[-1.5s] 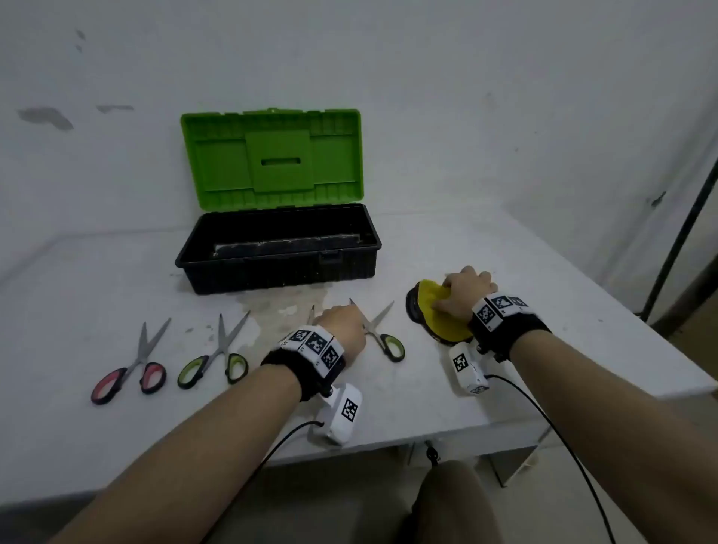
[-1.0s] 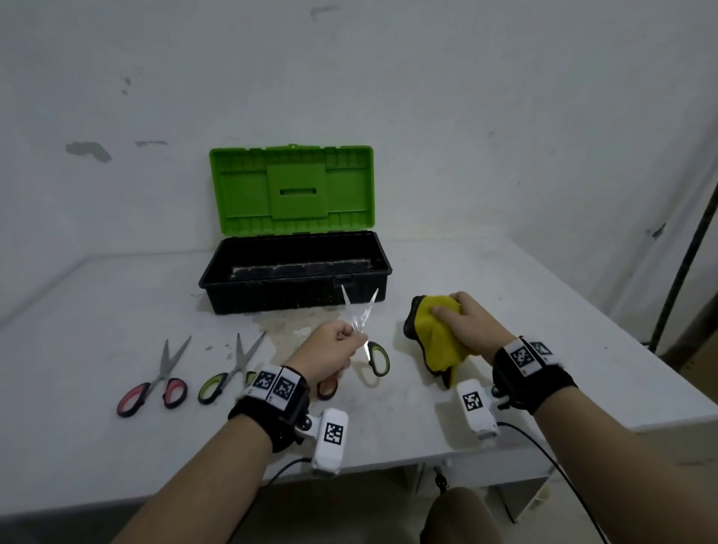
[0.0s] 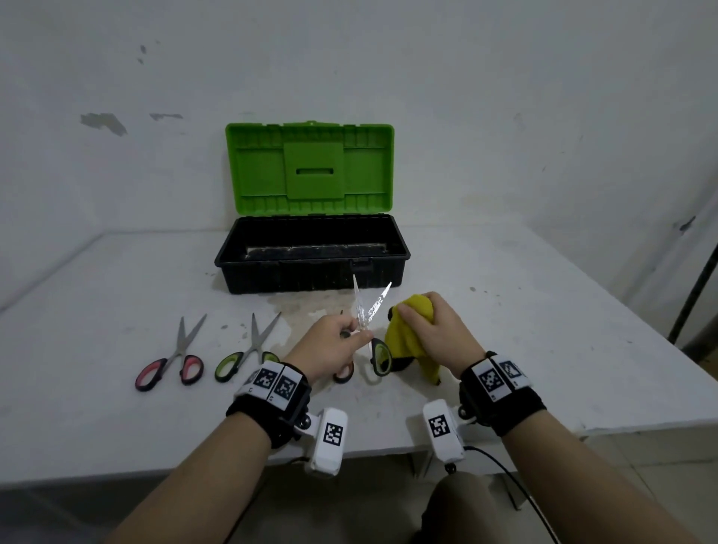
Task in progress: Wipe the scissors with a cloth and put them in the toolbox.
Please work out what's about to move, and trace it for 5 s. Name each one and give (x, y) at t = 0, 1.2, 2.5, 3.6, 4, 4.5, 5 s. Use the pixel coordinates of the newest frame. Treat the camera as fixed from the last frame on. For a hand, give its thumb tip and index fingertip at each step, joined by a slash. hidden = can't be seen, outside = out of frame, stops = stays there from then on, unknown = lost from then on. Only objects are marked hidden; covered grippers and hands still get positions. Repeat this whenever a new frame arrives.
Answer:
green-handled scissors: (366, 326) (378, 313) (383, 323) (373, 320) (368, 317) (379, 322) (383, 325)
yellow cloth with black trim: (411, 337) (404, 318) (412, 331) (385, 345) (411, 327) (418, 329) (409, 331)
left hand: (371, 331)/(357, 343) (385, 313)/(374, 327) (388, 322)/(379, 334) (377, 321)/(370, 334) (373, 319)/(364, 331) (382, 323)/(374, 335) (387, 330)/(378, 340)
right hand: (401, 305)/(410, 307) (396, 305)/(402, 295) (402, 307)/(411, 300) (391, 341)/(383, 314) (414, 294)/(411, 310) (421, 299)/(421, 300) (401, 320)/(398, 308)

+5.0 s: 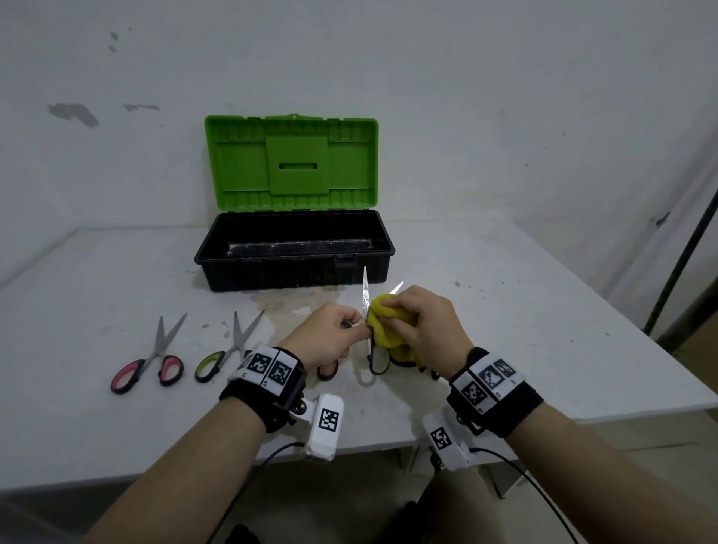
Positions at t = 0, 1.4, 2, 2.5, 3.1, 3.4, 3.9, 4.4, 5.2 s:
green-handled scissors: (367, 322) (367, 325) (372, 330) (373, 334) (377, 336) (377, 332) (378, 346) (374, 324) (371, 335)
yellow cloth with black trim: (393, 328) (413, 319) (390, 324) (392, 323) (393, 331) (413, 299) (395, 327) (405, 327) (390, 349)
left hand: (371, 326)/(362, 337) (363, 323)/(359, 332) (376, 318)/(367, 328) (377, 328)/(371, 337) (378, 326)/(373, 337) (378, 331)/(374, 344) (381, 340)/(378, 353) (356, 320)/(358, 324) (361, 318)/(362, 324)
right hand: (384, 316)/(382, 305) (412, 297)/(410, 292) (390, 318)/(388, 306) (387, 304)/(388, 302) (385, 317)/(382, 310) (416, 275)/(412, 271) (391, 303)/(389, 301) (407, 310)/(401, 305) (376, 334)/(374, 329)

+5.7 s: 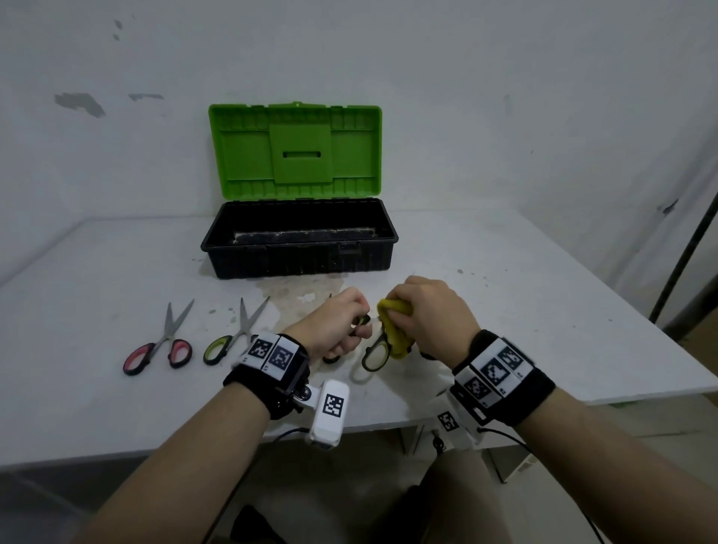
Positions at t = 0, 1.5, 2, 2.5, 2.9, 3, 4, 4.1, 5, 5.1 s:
green-handled scissors: (378, 329) (380, 314) (376, 308) (377, 296) (378, 299) (376, 299) (369, 312) (370, 312) (379, 317) (379, 316)
yellow cloth with black trim: (395, 325) (417, 308) (418, 305) (414, 312) (409, 317) (408, 317) (423, 323) (420, 324) (404, 331) (409, 326)
left hand: (360, 309)/(364, 310) (369, 313)/(372, 325) (364, 308)/(370, 318) (373, 301)/(388, 296) (380, 305)/(385, 301) (379, 301)/(380, 300) (371, 314)/(361, 321) (372, 315)/(362, 321) (382, 318)/(371, 326) (383, 317)/(370, 325)
right hand: (385, 307)/(387, 306) (412, 288)/(412, 291) (416, 287)/(415, 288) (411, 292)/(409, 292) (405, 296)/(403, 295) (405, 295)/(403, 294) (430, 280)/(415, 290) (426, 287)/(409, 285) (384, 308)/(387, 308) (393, 296)/(397, 298)

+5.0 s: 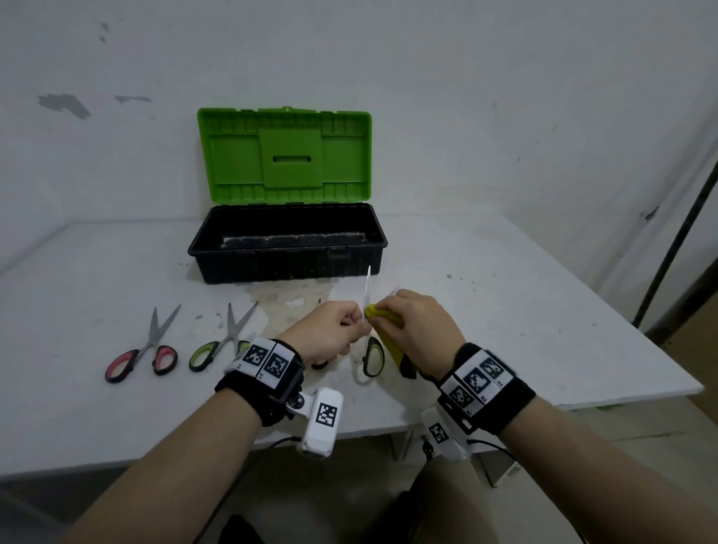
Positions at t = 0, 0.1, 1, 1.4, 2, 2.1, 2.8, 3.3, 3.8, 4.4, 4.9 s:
green-handled scissors: (367, 322) (367, 322) (365, 326) (369, 324) (364, 325) (366, 326) (363, 323) (364, 331) (369, 349) (370, 351) (373, 343)
yellow cloth with black trim: (392, 337) (397, 331) (427, 315) (394, 345) (419, 326) (411, 330) (396, 346) (398, 349) (396, 341) (397, 339) (396, 352)
left hand: (370, 323)/(359, 331) (371, 323)/(358, 331) (367, 329)/(356, 336) (370, 327)/(362, 334) (362, 330)/(358, 334) (363, 329)/(360, 333) (360, 323)/(361, 334) (364, 329)/(362, 342) (369, 344)/(369, 355) (369, 346)/(368, 358) (369, 338)/(371, 353)
right hand: (372, 314)/(375, 313) (381, 301)/(385, 303) (417, 279)/(418, 282) (376, 320)/(378, 321) (407, 292)/(409, 293) (397, 295)/(399, 297) (373, 316)/(379, 317) (371, 319)/(373, 315) (381, 308)/(383, 310) (383, 305)/(385, 307) (374, 318)/(379, 319)

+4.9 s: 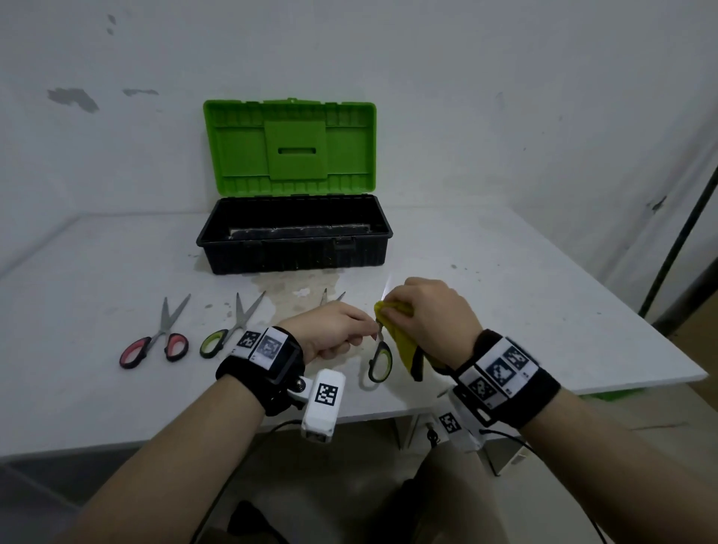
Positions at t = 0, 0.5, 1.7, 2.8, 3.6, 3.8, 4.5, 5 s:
green-handled scissors: (379, 330) (378, 329) (388, 310) (381, 310) (378, 305) (370, 295) (388, 275) (387, 267)
yellow cloth with black trim: (402, 338) (415, 310) (416, 336) (415, 354) (422, 316) (445, 307) (475, 293) (475, 293)
left hand: (375, 325)/(377, 339) (365, 323)/(363, 333) (368, 298)/(368, 310) (373, 301)/(379, 317) (368, 300)/(375, 315) (360, 292)/(368, 305) (377, 273)/(386, 284) (351, 282)/(359, 290)
right hand: (381, 304)/(385, 306) (406, 273)/(408, 278) (406, 297)/(411, 302) (386, 320)/(388, 323) (416, 279)/(418, 284) (443, 270)/(444, 278) (422, 265)/(426, 264) (401, 283)/(397, 289)

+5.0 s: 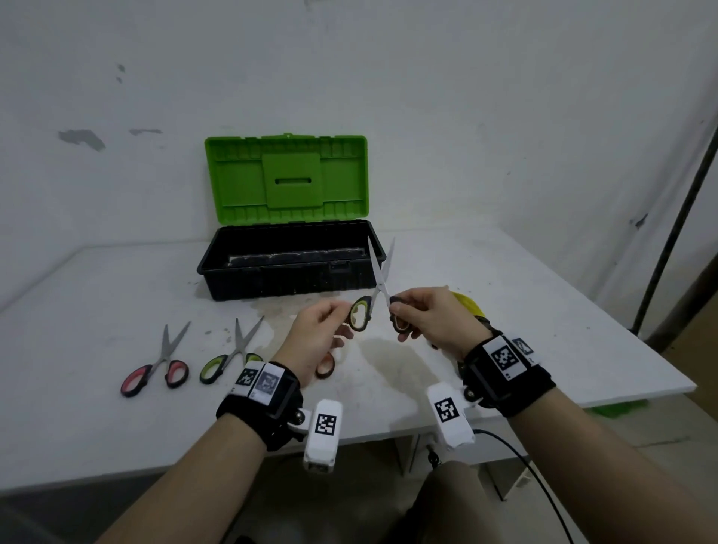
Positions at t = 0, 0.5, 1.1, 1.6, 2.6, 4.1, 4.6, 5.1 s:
green-handled scissors: (380, 289) (378, 298) (358, 252) (345, 233) hidden hidden hidden hidden
yellow cloth with black trim: (469, 310) (469, 310) (469, 310) (469, 310) hidden (407, 351) (425, 339) (402, 340)
orange-handled scissors: (322, 354) (322, 354) (322, 354) (322, 354) (322, 354) (334, 349) (346, 338) (348, 336)
left hand: (346, 305)/(354, 312) (360, 318)/(365, 323) (318, 255)/(322, 268) (210, 240)/(200, 245) (215, 242)/(205, 236) (337, 351)/(334, 361) (352, 339)/(344, 351) (353, 340)/(343, 353)
right hand: (394, 305)/(390, 310) (382, 310)/(386, 310) (359, 273)/(373, 287) (341, 241)/(360, 243) (346, 240)/(357, 252) (397, 317)/(401, 311) (427, 291)/(431, 303) (399, 310)/(410, 313)

